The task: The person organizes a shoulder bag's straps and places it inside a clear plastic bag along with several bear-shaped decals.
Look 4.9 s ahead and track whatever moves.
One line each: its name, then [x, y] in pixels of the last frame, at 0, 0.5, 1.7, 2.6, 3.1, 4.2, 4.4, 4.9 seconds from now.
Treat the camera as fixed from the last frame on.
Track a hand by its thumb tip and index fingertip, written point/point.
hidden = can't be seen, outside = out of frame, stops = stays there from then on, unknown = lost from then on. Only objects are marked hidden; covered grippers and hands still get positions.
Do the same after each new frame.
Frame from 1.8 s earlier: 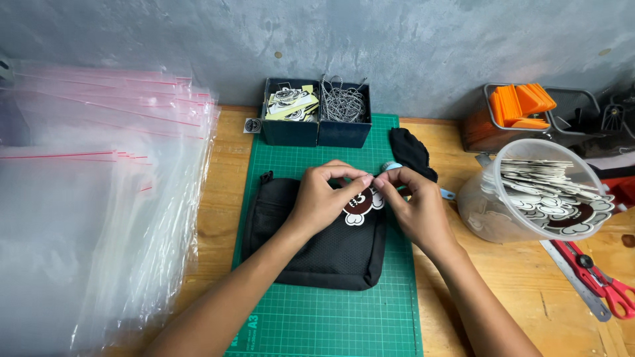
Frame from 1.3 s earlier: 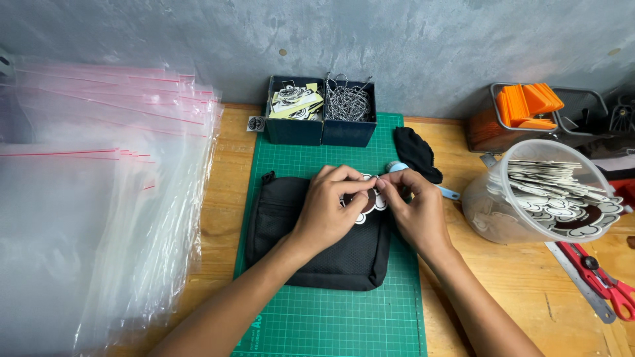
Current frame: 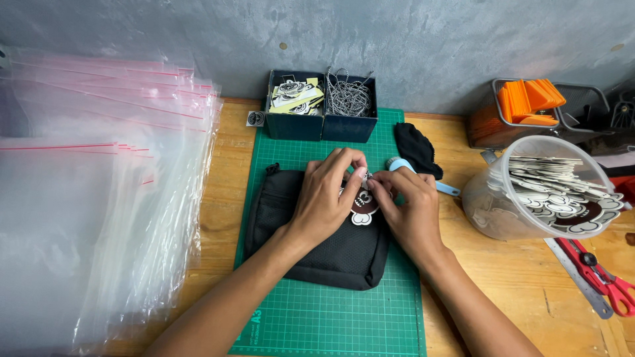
bear-shaped hang tag: [363, 200] [369, 202] [363, 218] [367, 229] [353, 212] stops
left hand: [365, 171]/[364, 170] [331, 191]/[336, 169] [324, 174]/[326, 170] [329, 175]/[329, 172] [334, 181]/[332, 174] [281, 179]/[270, 167] [271, 173]/[264, 168] [265, 170]/[271, 158]
right hand: [369, 181]/[371, 179] [378, 184]/[375, 171] [370, 189]/[367, 182] [359, 193]/[350, 167] [358, 196]/[353, 168] [375, 192]/[385, 164] [377, 189]/[378, 160] [373, 192]/[365, 167]

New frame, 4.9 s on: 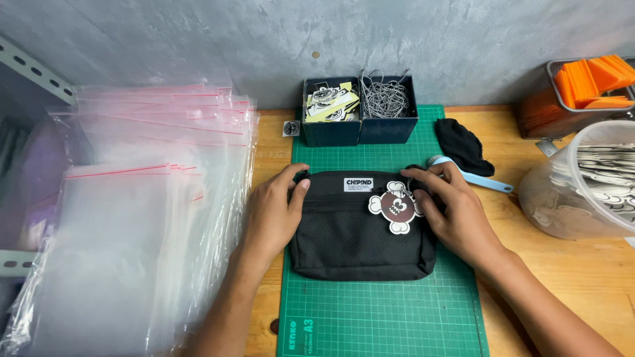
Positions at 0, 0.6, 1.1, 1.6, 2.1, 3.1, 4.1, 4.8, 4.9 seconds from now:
black shoulder bag: [361, 225] [357, 225] [360, 230] [360, 230] [360, 230] [367, 233] [397, 231] [391, 249] [391, 249]
bear-shaped hang tag: [397, 206] [400, 209] [417, 191] [417, 191] [417, 191] [411, 221] [442, 232] [432, 249] [430, 252]
clear zip bag: [109, 258] [109, 258] [109, 258] [101, 280] [307, 189] [232, 169] [261, 191] [281, 184] [287, 178]
left hand: [306, 180]/[310, 167] [305, 184]/[304, 167] [169, 223]/[172, 216] [175, 223]/[173, 224] [321, 235]/[308, 199] [283, 189]/[286, 154] [322, 224]/[333, 203] [335, 230]/[354, 183] [337, 232]/[361, 189]
right hand: [417, 194]/[406, 169] [420, 198]/[397, 190] [285, 212]/[277, 202] [256, 213]/[250, 202] [319, 193]/[333, 200] [358, 195]/[354, 181] [391, 187]/[379, 182] [388, 212]/[368, 217] [387, 214]/[366, 222]

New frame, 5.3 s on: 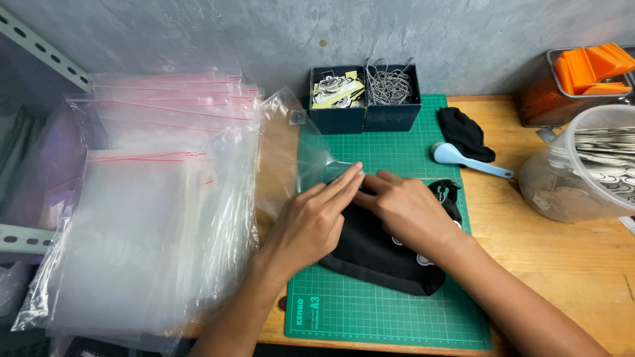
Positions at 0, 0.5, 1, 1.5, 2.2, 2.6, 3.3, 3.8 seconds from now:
black shoulder bag: [382, 238] [371, 217] [354, 175] [320, 195] [318, 189] [328, 188] [326, 197] [310, 194]
bear-shaped hang tag: [421, 250] [415, 229] [399, 168] [363, 200] [369, 195] [359, 188] [356, 194] [351, 180]
clear zip bag: [293, 164] [292, 168] [256, 172] [267, 197] [287, 191] [318, 185] [339, 199] [331, 198]
left hand: [333, 212]/[365, 174] [351, 226]/[389, 180] [320, 190]/[324, 139] [338, 206]/[354, 151] [347, 205]/[368, 152] [374, 226]/[399, 174] [366, 199]/[358, 158] [350, 200]/[320, 150]
right hand: [373, 200]/[367, 209] [383, 174]/[397, 155] [409, 168]/[400, 174] [367, 202]/[376, 209] [362, 195]/[364, 175] [386, 187]/[385, 195] [365, 187]/[365, 178] [423, 119]/[416, 131]

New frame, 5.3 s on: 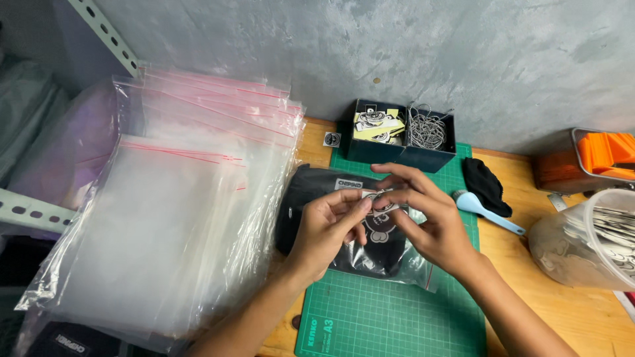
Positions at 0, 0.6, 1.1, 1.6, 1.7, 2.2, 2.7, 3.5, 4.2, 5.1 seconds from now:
clear zip bag: [357, 226] [357, 226] [368, 224] [362, 224] [360, 223] [356, 226] [353, 225] [354, 224] [365, 232] [371, 239]
small bear decals: [377, 202] [412, 223] [428, 231] [388, 237] [404, 254] stops
left hand: [364, 199]/[372, 193] [398, 231]/[397, 218] [399, 238]/[397, 215] [379, 221]/[394, 191] [386, 227]/[403, 202] [416, 264]/[427, 230] [414, 224]/[426, 192] [427, 189]/[428, 190] [434, 194]/[434, 197] [383, 250]/[375, 195]
right hand: [386, 203]/[377, 203] [412, 231]/[417, 213] [431, 237]/[426, 225] [396, 234]/[394, 220] [404, 234]/[399, 222] [443, 194]/[434, 200] [427, 193]/[424, 196] [425, 215]/[425, 218] [441, 268]/[440, 274] [382, 241]/[376, 206]

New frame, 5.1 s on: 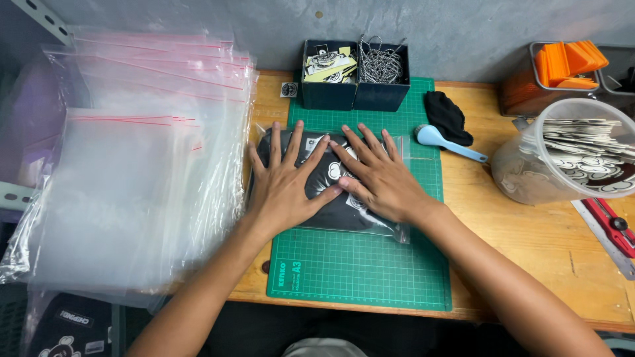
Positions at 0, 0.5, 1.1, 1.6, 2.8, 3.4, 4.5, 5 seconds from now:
clear zip bag: [330, 183] [328, 185] [331, 182] [326, 177] [328, 178] [344, 176] [334, 177] [339, 176]
black cloth: [447, 117] [447, 117] [447, 117] [447, 117] [447, 117] [434, 91] [336, 177] [271, 195]
left hand: [339, 190]/[327, 138] [333, 187]/[326, 145] [336, 181]/[319, 136] [382, 252]/[388, 235] [400, 256]/[402, 232] [365, 168]/[367, 140] [331, 138]/[311, 129] [307, 211]/[290, 168]
right hand: [336, 181]/[330, 149] [331, 189]/[329, 150] [366, 170]/[358, 133] [397, 228]/[392, 186] [400, 182]/[394, 169] [439, 104]/[451, 96] [375, 138]/[369, 121] [358, 153]/[354, 118]

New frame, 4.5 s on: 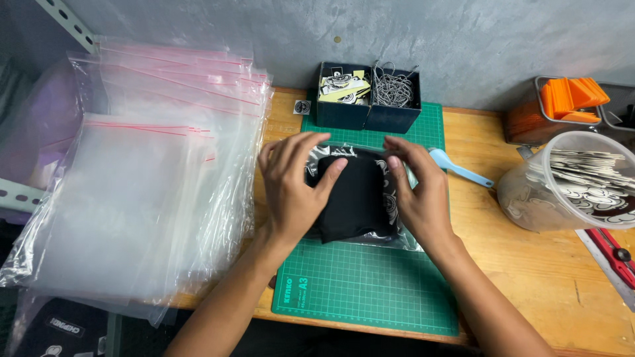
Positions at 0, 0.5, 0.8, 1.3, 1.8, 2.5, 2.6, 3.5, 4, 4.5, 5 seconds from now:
black shoulder bag: [337, 193] [337, 193] [337, 193] [337, 193] [337, 193] [337, 193] [337, 193] [337, 195] [395, 152] [395, 207] [395, 207]
clear zip bag: [349, 196] [354, 196] [353, 197] [346, 194] [349, 201] [343, 196] [344, 197] [359, 197] [415, 129] [383, 209] [375, 201]
black cloth: [352, 196] [283, 210] [293, 199] [294, 147] [400, 184] [390, 195] [387, 230] [469, 159] [518, 151] [324, 230] [337, 174]
light blue brush: [459, 170] [459, 170] [459, 170] [459, 170] [459, 170] [459, 170] [459, 170] [489, 133] [480, 159] stops
left hand: [348, 159]/[330, 149] [318, 228]/[303, 184] [309, 207]/[308, 171] [329, 206]/[284, 158] [335, 205]/[314, 163] [355, 214]/[353, 169] [358, 213]/[354, 170] [416, 254]/[422, 206] [366, 148]/[384, 118] [310, 217]/[309, 216] [301, 213]/[300, 215]
right hand: [389, 160]/[384, 144] [372, 174]/[368, 140] [366, 177]/[364, 143] [293, 185]/[278, 150] [388, 197]/[407, 166] [374, 218]/[393, 180] [375, 258]/[385, 212] [516, 138]/[475, 135] [538, 146]/[508, 134] [317, 266]/[322, 218] [322, 186]/[326, 148]

